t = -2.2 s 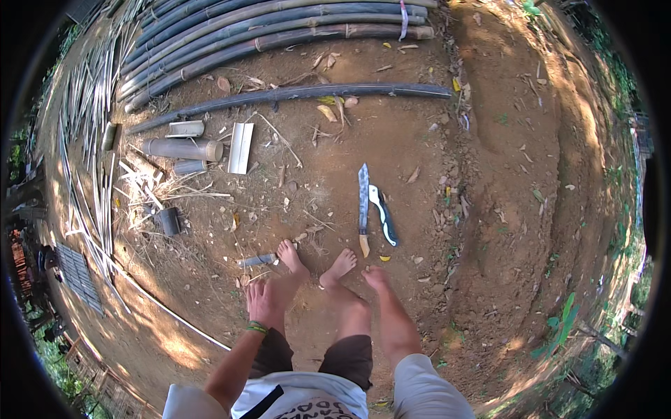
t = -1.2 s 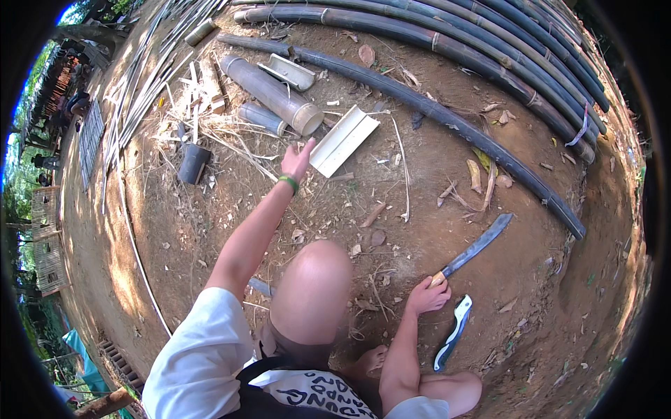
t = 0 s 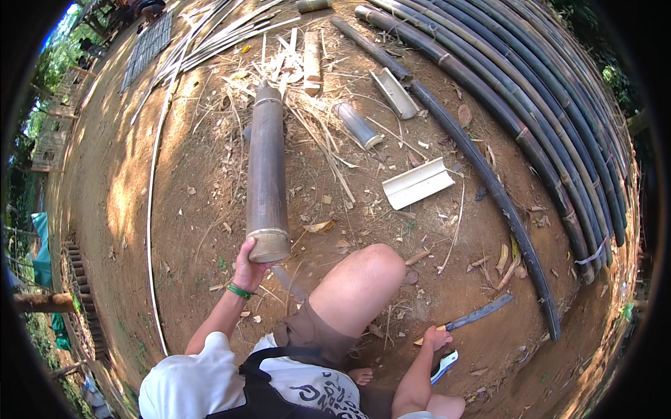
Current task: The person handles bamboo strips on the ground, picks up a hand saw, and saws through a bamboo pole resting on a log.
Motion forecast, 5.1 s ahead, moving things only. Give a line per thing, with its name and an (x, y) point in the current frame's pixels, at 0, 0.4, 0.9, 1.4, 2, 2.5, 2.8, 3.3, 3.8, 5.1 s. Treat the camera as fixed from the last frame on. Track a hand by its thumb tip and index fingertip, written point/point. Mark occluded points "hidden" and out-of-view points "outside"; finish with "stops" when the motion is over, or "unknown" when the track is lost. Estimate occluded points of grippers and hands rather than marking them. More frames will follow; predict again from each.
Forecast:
machete with wooden handle: (469, 317) (471, 318) (485, 276) stops
thick brown bamboo tube: (267, 173) (243, 187) (241, 185) (246, 181) (239, 178) (232, 153) (229, 151) hidden hidden hidden
gray half-round bamboo piece: (395, 93) (395, 93) (395, 93) (395, 93) (379, 88) (334, 104) (345, 108) stops
flat pale bamboo strip: hidden hidden hidden hidden (243, 35) (243, 35) (243, 35) (243, 35) (235, 43) outside
left hand: (251, 238)/(268, 233) (279, 244)/(252, 241) (273, 221)/(236, 212) (279, 224)/(243, 214) (274, 226)/(240, 223) (252, 172)/(223, 164) (253, 107)/(233, 101) (254, 94)/(236, 99) (257, 97)/(239, 102) (346, 80)/(346, 97)
right hand: (434, 328)/(445, 333) (435, 327)/(446, 333) (435, 237)/(448, 231) (435, 164)/(439, 151) (378, 112)/(398, 94) (317, 86)/(334, 79) (303, 78)/(329, 69) (299, 39)/(304, 34) (292, 36)/(291, 29) (427, 11)/(426, 18)

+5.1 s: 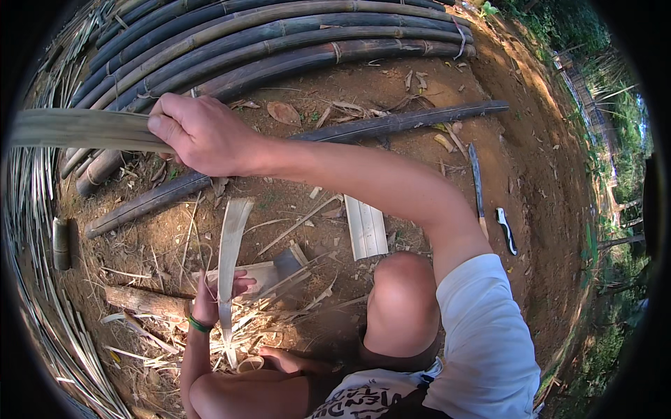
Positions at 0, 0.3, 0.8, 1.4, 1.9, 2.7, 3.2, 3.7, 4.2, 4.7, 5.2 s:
flat pale bamboo strip: (63, 128) (351, 37) (248, 96) (176, 193) (175, 184) (203, 218) (198, 220) (198, 227) (202, 225) (208, 274) (406, 251)
left hand: (207, 278)/(230, 282) (100, 353)/(120, 352) (121, 312)/(110, 306) (145, 207)/(140, 216) (174, 206)/(156, 172) (183, 240)/(168, 218) (303, 166)/(292, 145) (315, 168)/(302, 163) (324, 168)/(308, 161) (311, 170)/(289, 164) (307, 162)/(286, 156)
right hand: (152, 106)/(159, 116) (310, 54)/(324, 53) (374, 169)/(385, 154) (300, 168)/(290, 147) (289, 159)/(276, 141) (297, 191)/(284, 166) (289, 197)/(282, 177) (285, 194)/(279, 182) (283, 200)/(280, 192) (335, 284)/(318, 266) (491, 311)/(496, 303)

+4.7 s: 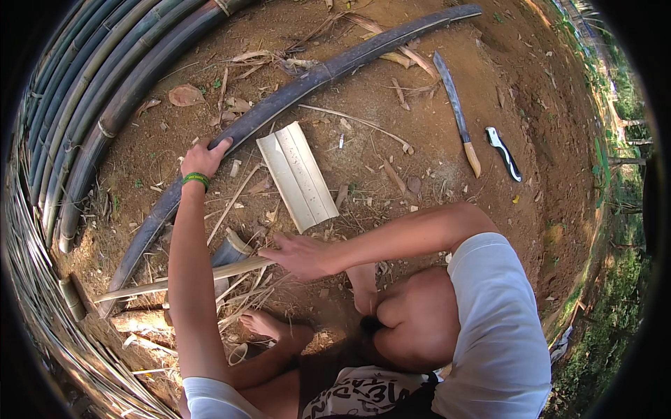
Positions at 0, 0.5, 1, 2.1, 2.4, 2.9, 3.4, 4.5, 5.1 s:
folding saw with white and black handle: (503, 153) (503, 153) (503, 153) (497, 144) (493, 176) (421, 157) (423, 150) (370, 194) (434, 165)
flat pale bamboo strip: (168, 284) (355, 209) (427, 255) (427, 237) stops
left hand: (228, 142)/(210, 142) (226, 134)/(209, 133) (226, 135)/(208, 134) (214, 147)/(198, 143) (221, 140)/(202, 139) (224, 140)/(208, 137) (301, 135)/(274, 115) (248, 169)/(239, 163) (230, 220)/(210, 212)
right hand: (287, 262)/(262, 247) (493, 261)/(498, 252) (486, 348)/(502, 334) (493, 151)/(499, 145) (490, 162)/(493, 154) (417, 161)/(420, 139) (419, 122)/(423, 101) (395, 198)/(381, 166) (432, 184)/(442, 173)

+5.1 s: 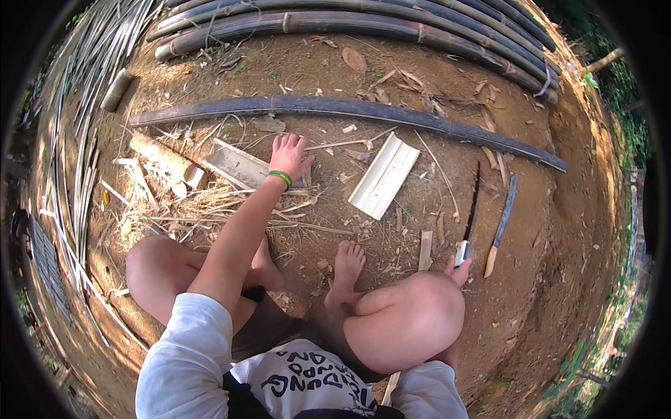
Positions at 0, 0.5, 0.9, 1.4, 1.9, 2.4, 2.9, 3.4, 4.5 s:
folding saw with white and black handle: (464, 244) (475, 253) stops
gray half-round bamboo piece: (239, 167) (226, 171) (218, 177) (346, 150) (406, 164) (414, 155) (420, 149) stops
cream split bamboo piece: (384, 175) (387, 177) (440, 205) (454, 220) (454, 220) (454, 220) (449, 206) (446, 211) (446, 211)
long dark bamboo pole: (351, 108) (351, 108) (351, 108) (351, 108) (359, 128) (352, 120) (365, 136) (369, 131) (377, 116)
left hand: (314, 157)/(307, 139) (280, 182)/(267, 166) (246, 177)/(224, 176) (344, 174)/(338, 168) (333, 128)/(337, 100) (331, 118)/(336, 89) (342, 141)/(345, 116) (331, 134)/(342, 108) (325, 123)/(336, 102)
right hand: (451, 258)/(463, 257) (382, 195)/(396, 199) (441, 223)/(457, 218) (344, 200)/(367, 172) (387, 202)/(421, 188) (395, 189)/(428, 176) (448, 212)/(466, 211) (481, 263)/(496, 263) (440, 307)/(457, 305)

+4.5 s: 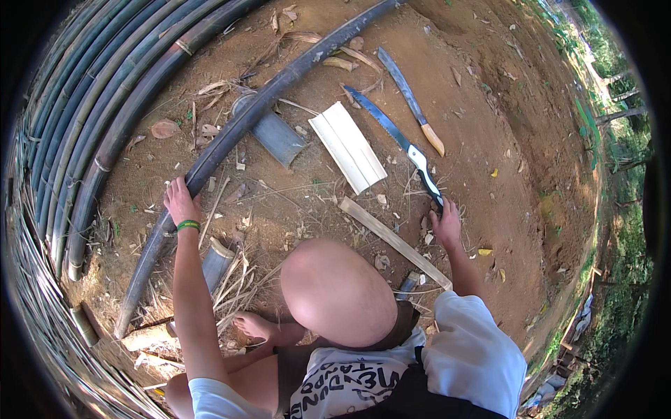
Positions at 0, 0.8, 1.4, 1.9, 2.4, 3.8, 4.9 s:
cream split bamboo piece: (347, 148) (347, 148) (395, 190) (432, 247) stops
flat pale bamboo strip: (398, 244) (398, 244) (398, 244) (398, 244) (394, 240) (155, 183) (140, 267)
long dark bamboo pole: (231, 134) (242, 147) (243, 134) (230, 135) (216, 148) (216, 171) (216, 171)
left hand: (195, 198)/(183, 177) (205, 204)/(190, 190) (201, 201)/(184, 184) (196, 198)/(181, 179) (196, 194)/(182, 173) (107, 215)/(132, 197) (121, 294)/(126, 302)
right hand: (432, 214)/(443, 198) (422, 136)/(432, 126) (421, 202)/(428, 199) (441, 214)/(444, 210) (399, 254)/(402, 232) (150, 202)/(124, 188) (198, 210)/(177, 199)

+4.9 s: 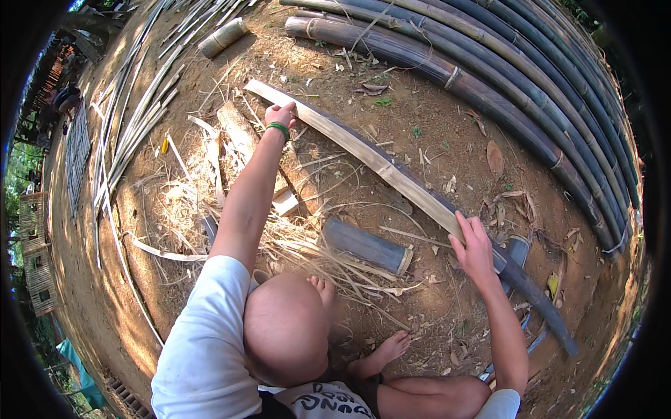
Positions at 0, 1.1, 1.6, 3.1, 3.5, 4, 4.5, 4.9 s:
folding saw with white and black handle: (486, 374) (486, 374) (486, 374) (486, 374) (478, 372) (476, 380) (468, 316) (464, 322)
flat pale bamboo strip: (362, 150) (419, 186) (435, 201) (413, 228) stops
long dark bamboo pole: (446, 207) (446, 207) (474, 239) (471, 231) (478, 237) (473, 240) (469, 240) (467, 238)
left hand: (294, 100)/(282, 105) (359, 108)/(347, 77) (477, 250)/(488, 231) (481, 242)/(478, 222) (486, 247)/(477, 225) (493, 259)/(477, 238) (498, 263)/(482, 243) (496, 262)/(485, 242)
right hand: (452, 240)/(460, 214) (472, 250)/(483, 232) (498, 261)/(505, 247) (496, 328)/(511, 327) (454, 386)/(459, 390) (448, 387)/(454, 387) (443, 333)/(449, 335) (441, 339)/(447, 342)

